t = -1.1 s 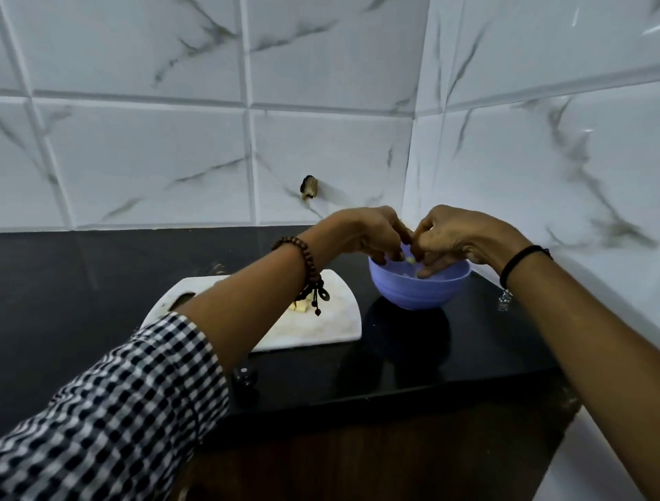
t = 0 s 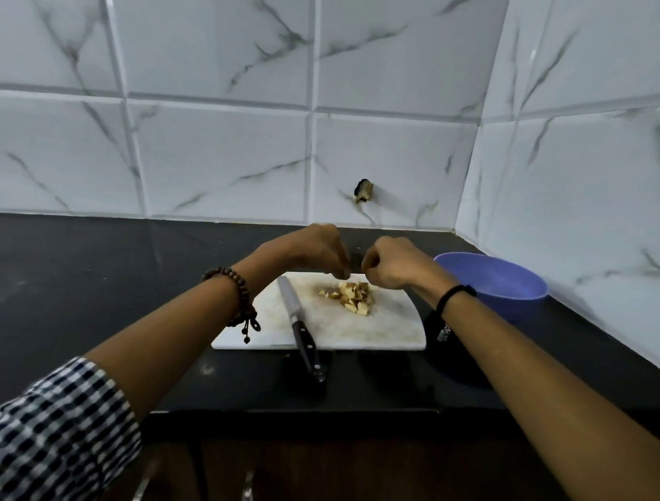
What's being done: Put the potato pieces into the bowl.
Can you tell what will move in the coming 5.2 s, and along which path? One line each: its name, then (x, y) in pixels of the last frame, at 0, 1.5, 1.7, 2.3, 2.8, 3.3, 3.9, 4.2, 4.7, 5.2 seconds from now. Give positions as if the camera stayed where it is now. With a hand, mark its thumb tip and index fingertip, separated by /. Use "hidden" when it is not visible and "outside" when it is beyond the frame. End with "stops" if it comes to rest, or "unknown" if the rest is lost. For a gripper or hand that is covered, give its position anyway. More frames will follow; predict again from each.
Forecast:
chopped potato pieces: (355, 296) (355, 293) (353, 287) (450, 240) hidden hidden hidden hidden hidden hidden
small potato bits: (329, 294) (329, 294) (329, 294) (329, 294) (329, 294) (329, 294) (337, 292) (342, 302) hidden hidden
left hand: (341, 272)/(352, 270) (335, 303)/(347, 290) (336, 298)/(347, 290) (430, 253)/(441, 248) (468, 255)/(470, 257) (417, 251)/(425, 247) (318, 264)/(332, 266) (317, 269)/(328, 268) (330, 276)/(339, 275) (423, 253)/(438, 242)
right hand: (370, 275)/(362, 272) (355, 312)/(354, 298) (362, 307)/(357, 302) (457, 259)/(454, 255) (503, 263)/(496, 269) (440, 242)/(439, 244) (335, 287)/(352, 290) (347, 298)/(338, 300) (350, 304)/(350, 300) (466, 255)/(457, 256)

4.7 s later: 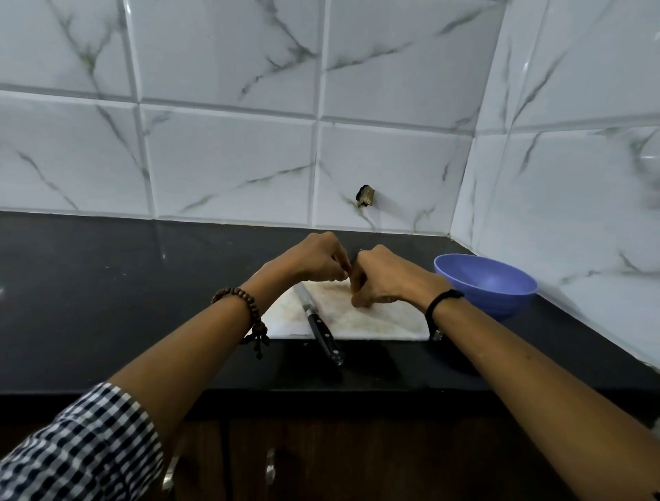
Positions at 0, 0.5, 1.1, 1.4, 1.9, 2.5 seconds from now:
black-handled kitchen knife: (313, 315) (313, 315) (313, 315) (313, 315) (379, 311) (391, 320)
left hand: (341, 274)/(349, 273) (427, 253)/(440, 244) (377, 251)/(381, 250) (327, 263)/(335, 263) (315, 264)/(320, 267) (334, 268)/(336, 272)
right hand: (361, 299)/(360, 296) (466, 255)/(458, 256) (396, 279)/(387, 276) (300, 302)/(324, 307) (376, 298)/(381, 308) (390, 313)/(398, 317)

